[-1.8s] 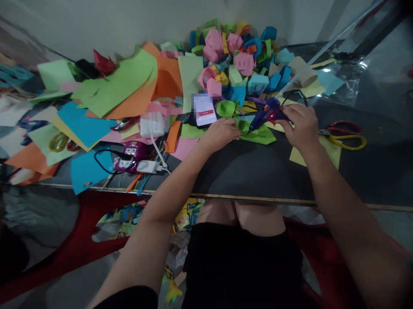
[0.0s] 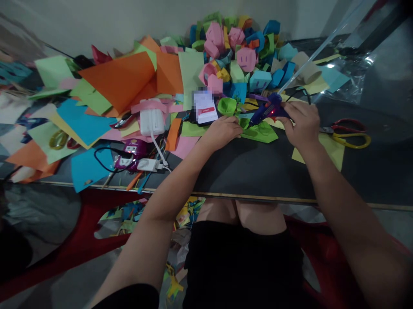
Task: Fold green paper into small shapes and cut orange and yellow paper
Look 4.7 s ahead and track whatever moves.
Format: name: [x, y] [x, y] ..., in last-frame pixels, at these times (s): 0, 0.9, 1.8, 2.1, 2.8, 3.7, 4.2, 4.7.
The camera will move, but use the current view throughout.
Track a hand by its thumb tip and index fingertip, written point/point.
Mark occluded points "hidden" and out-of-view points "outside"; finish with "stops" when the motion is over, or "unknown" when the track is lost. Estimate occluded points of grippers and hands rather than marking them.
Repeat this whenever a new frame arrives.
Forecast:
blue hot glue gun: [269, 109] [271, 109] [282, 101] [309, 91] [302, 107] stops
green folded paper box: [258, 130] [258, 131] [258, 131] [257, 136] [256, 139] [253, 139] [253, 136] [256, 140]
left hand: [241, 135]/[239, 136] [241, 134]/[239, 136] [241, 134]/[238, 136] [237, 131]/[241, 134] [238, 128]/[241, 130] [245, 142]/[247, 138] [248, 140]/[243, 139] [243, 144]/[243, 148]
right hand: [275, 117]/[273, 101] [276, 116]/[274, 102] [287, 109]/[289, 96] [309, 106]/[324, 91] [268, 135]/[255, 136] [259, 141]/[255, 142] [257, 139]/[253, 142] [263, 144]/[256, 147]

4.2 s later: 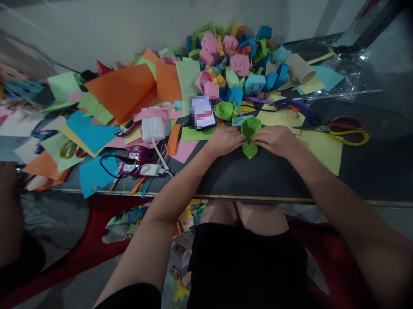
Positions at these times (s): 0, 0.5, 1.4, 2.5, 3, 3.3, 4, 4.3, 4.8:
left hand: [246, 142]/[241, 141] [240, 146]/[241, 150] [245, 147]/[245, 149] [246, 150]/[246, 145] [241, 152]/[243, 144] [244, 154]/[242, 148] [232, 154]/[242, 147] [235, 151]/[242, 145] [233, 152]/[242, 143]
right hand: [254, 141]/[251, 143] [260, 145]/[254, 148] [264, 143]/[259, 146] [251, 158]/[252, 147] [251, 158]/[250, 146] [254, 159]/[251, 145] [259, 158]/[253, 146] [258, 159]/[251, 145] [255, 158]/[248, 142]

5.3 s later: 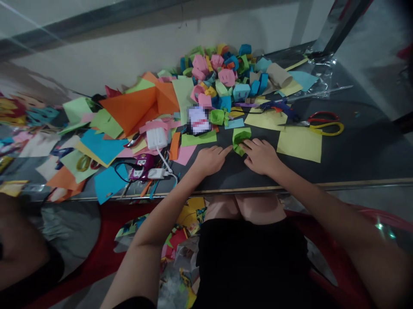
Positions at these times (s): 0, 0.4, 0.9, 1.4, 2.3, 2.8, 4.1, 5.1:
green folded paper box: [241, 140] [240, 144] [240, 140] [239, 131] [236, 129] [237, 128] [243, 131] [242, 130]
left hand: [224, 154]/[231, 146] [228, 152]/[232, 145] [230, 147]/[230, 147] [232, 141]/[230, 144] [232, 128]/[228, 132] [237, 136]/[232, 136] [241, 139]/[237, 140] [240, 139]/[237, 139]
right hand: [246, 155]/[240, 144] [248, 154]/[242, 147] [252, 147]/[241, 141] [248, 145]/[244, 138] [240, 133]/[239, 134] [238, 135]/[239, 135] [242, 140]/[245, 140] [244, 138]/[242, 135]

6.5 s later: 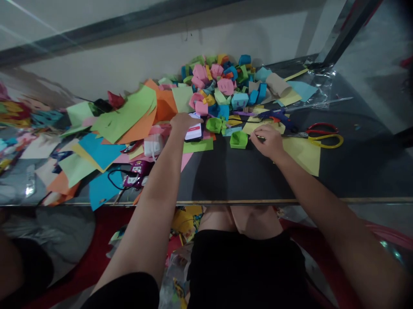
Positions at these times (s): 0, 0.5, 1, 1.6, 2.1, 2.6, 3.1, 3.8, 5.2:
green folded paper box: [239, 140] [239, 140] [238, 139] [236, 143] [237, 142] [235, 134] [216, 123] [219, 129] [229, 134]
left hand: [204, 123]/[187, 118] [204, 121]/[190, 119] [232, 131]/[235, 131] [227, 137]/[231, 137] [234, 137]/[235, 134] [238, 146]/[238, 124] [210, 118]/[227, 117] [219, 118]/[233, 118] [223, 121]/[238, 123]
right hand: [251, 133]/[249, 140] [247, 137]/[246, 134] [242, 134]/[241, 133] [245, 137]/[241, 137] [243, 136]/[241, 137] [232, 131]/[237, 133] [243, 122]/[240, 127] [243, 124]/[240, 125] [229, 137]/[230, 138]

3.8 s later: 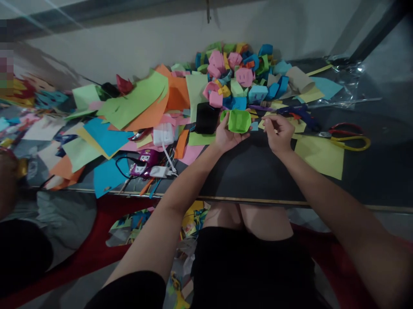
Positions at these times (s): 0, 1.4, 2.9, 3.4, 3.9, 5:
green folded paper box: [239, 121] [248, 127] [249, 135] stops
left hand: [239, 109]/[252, 111] [241, 113]/[255, 117] [211, 114]/[203, 111] [196, 106]/[200, 95] [254, 141]/[255, 136] [188, 97]/[194, 109]
right hand: [266, 117]/[260, 119] [248, 131]/[247, 132] [255, 130]/[253, 129] stops

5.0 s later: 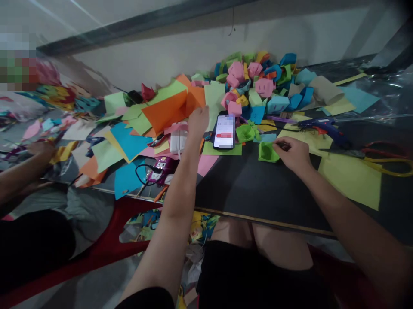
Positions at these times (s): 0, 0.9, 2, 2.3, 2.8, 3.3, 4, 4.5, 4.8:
left hand: [206, 107]/[211, 118] [238, 128]/[219, 126] [256, 148]/[255, 126] [272, 168]/[276, 137] [273, 163]/[271, 143] [272, 166]/[274, 138] [252, 147]/[259, 146] [256, 155]/[257, 154] [262, 155]/[258, 155]
right hand: [273, 145]/[271, 145] [272, 147]/[271, 147] [270, 146]/[267, 145] [274, 142]/[271, 142] [274, 144]/[270, 143] [291, 133]/[283, 132] [272, 155]/[272, 152] [266, 155]/[266, 155] [266, 153]/[267, 155]

